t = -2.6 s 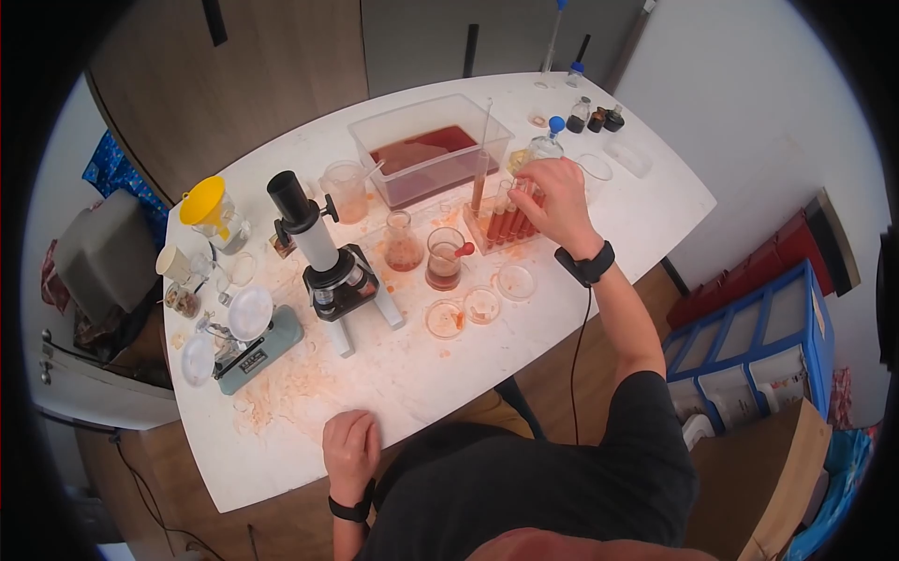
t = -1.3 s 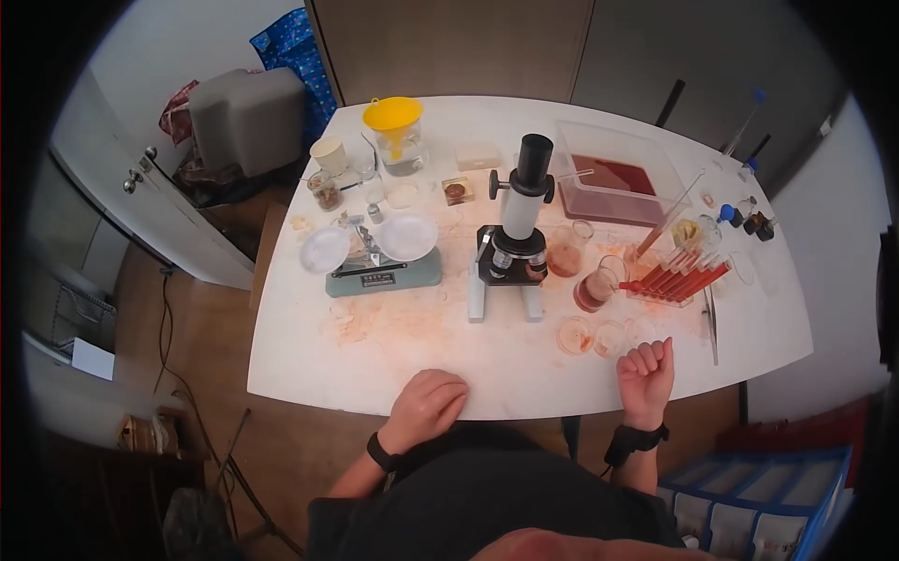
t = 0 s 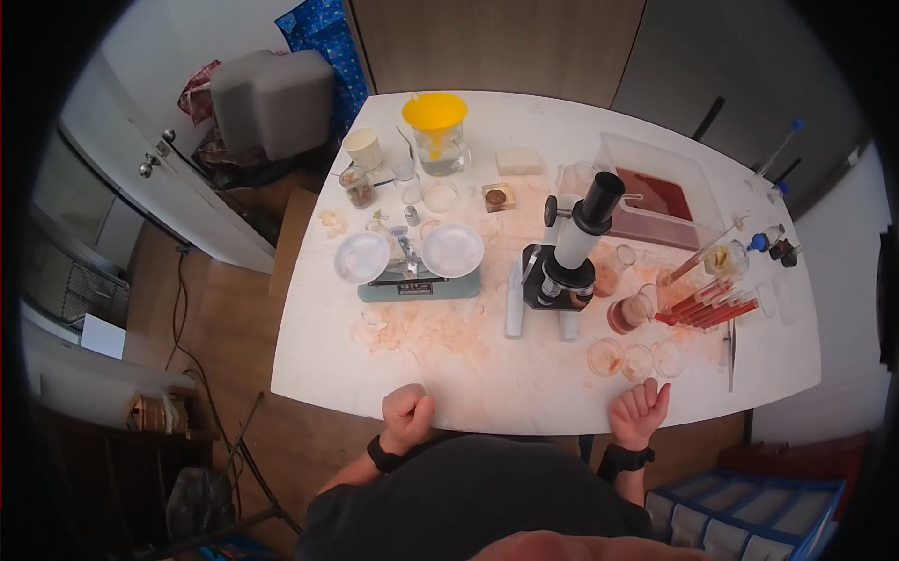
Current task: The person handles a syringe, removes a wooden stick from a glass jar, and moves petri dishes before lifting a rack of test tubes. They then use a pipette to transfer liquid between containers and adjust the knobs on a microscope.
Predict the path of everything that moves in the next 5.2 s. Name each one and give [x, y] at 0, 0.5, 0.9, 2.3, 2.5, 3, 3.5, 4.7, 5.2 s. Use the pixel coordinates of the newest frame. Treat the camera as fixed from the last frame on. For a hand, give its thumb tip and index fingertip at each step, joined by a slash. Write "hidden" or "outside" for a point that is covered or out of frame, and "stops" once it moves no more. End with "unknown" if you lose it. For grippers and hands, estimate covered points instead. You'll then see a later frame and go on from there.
left hand: [428, 395]/[423, 412] [436, 402]/[429, 413] [438, 403]/[431, 415] [447, 408]/[443, 416] [449, 409]/[445, 417] [450, 409]/[446, 418] [451, 409]/[444, 418] stops

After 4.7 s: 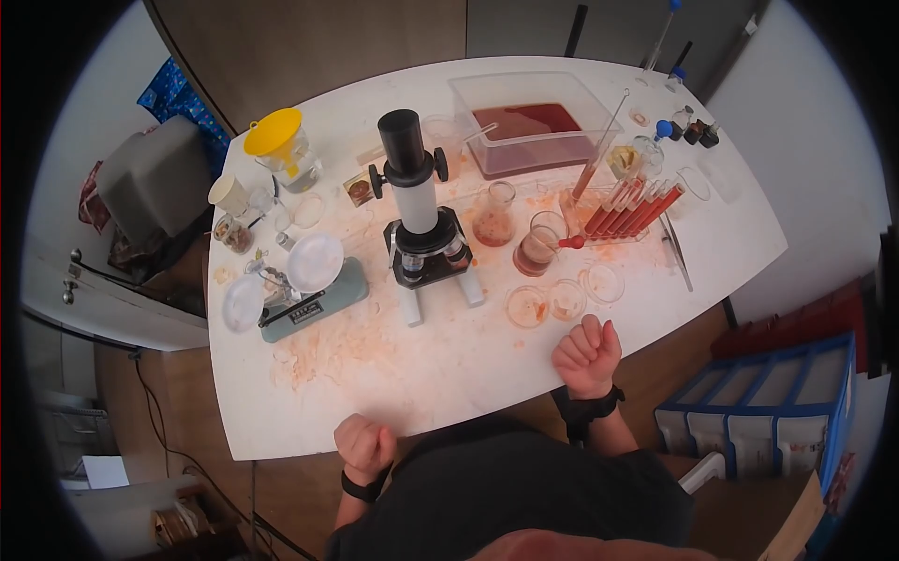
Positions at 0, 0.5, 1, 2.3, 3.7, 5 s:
left hand: [385, 422]/[382, 430] [386, 422]/[383, 430] [389, 422]/[385, 431] [370, 174]/[380, 161] [368, 206]/[365, 153] [372, 224]/[375, 159]
right hand: [609, 318]/[596, 344] [609, 319]/[597, 345] [608, 318]/[597, 345] [436, 135]/[445, 179] [436, 160]/[431, 163] [440, 153]/[430, 156]

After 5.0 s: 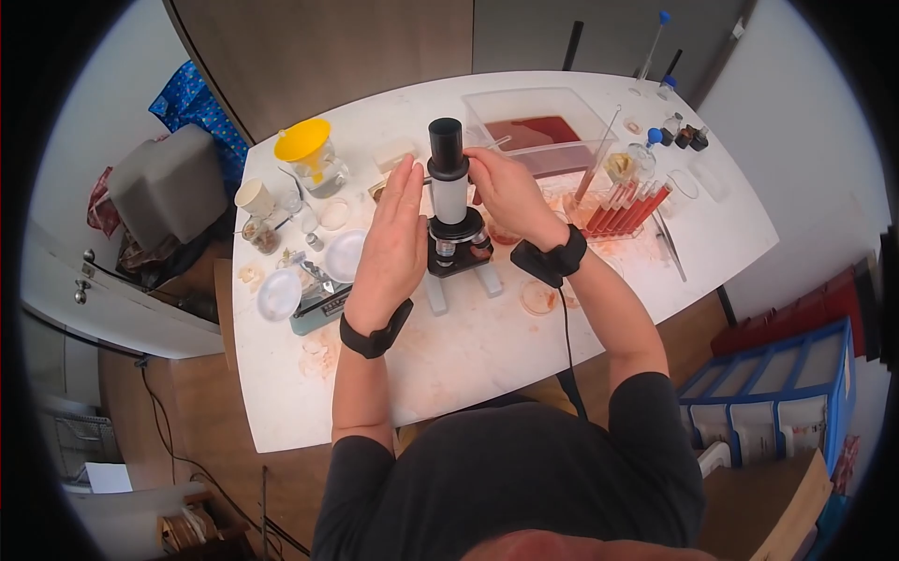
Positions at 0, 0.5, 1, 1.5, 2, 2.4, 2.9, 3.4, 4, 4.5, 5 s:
right hand: [469, 160]/[459, 163] [471, 156]/[464, 175] [466, 159]/[457, 161] [465, 167]/[465, 162] [470, 171]/[463, 157] [497, 199]/[504, 183] [580, 469]/[620, 384] [572, 500]/[591, 464] [564, 497]/[594, 461] [540, 472]/[521, 495] [557, 471]/[592, 418]

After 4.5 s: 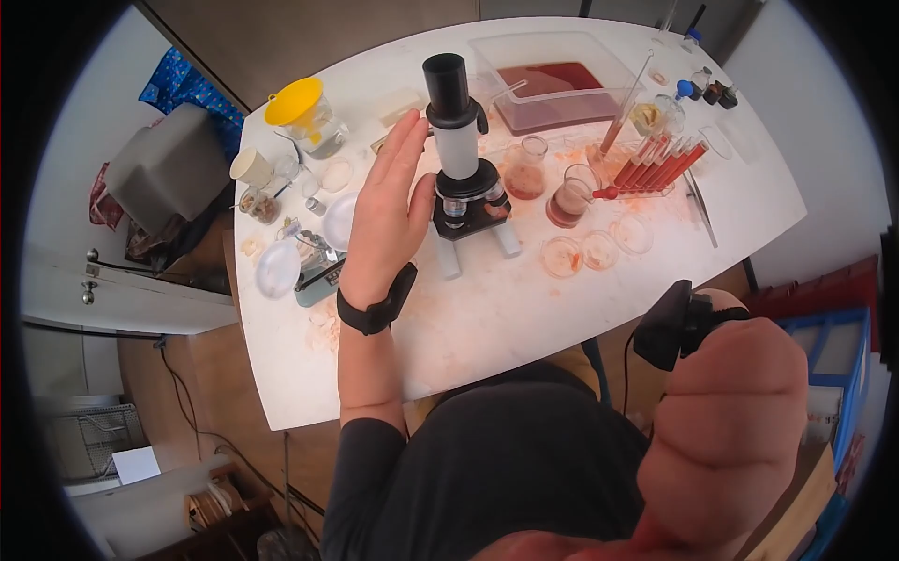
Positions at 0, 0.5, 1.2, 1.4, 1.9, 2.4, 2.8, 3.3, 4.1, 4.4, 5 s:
right hand: [555, 522]/outside [575, 524]/[628, 492] [576, 528]/[635, 468] [596, 514]/[613, 513] [823, 447]/[775, 386] [518, 123]/[496, 90] [499, 133]/[478, 105] [494, 130]/[476, 105] stops

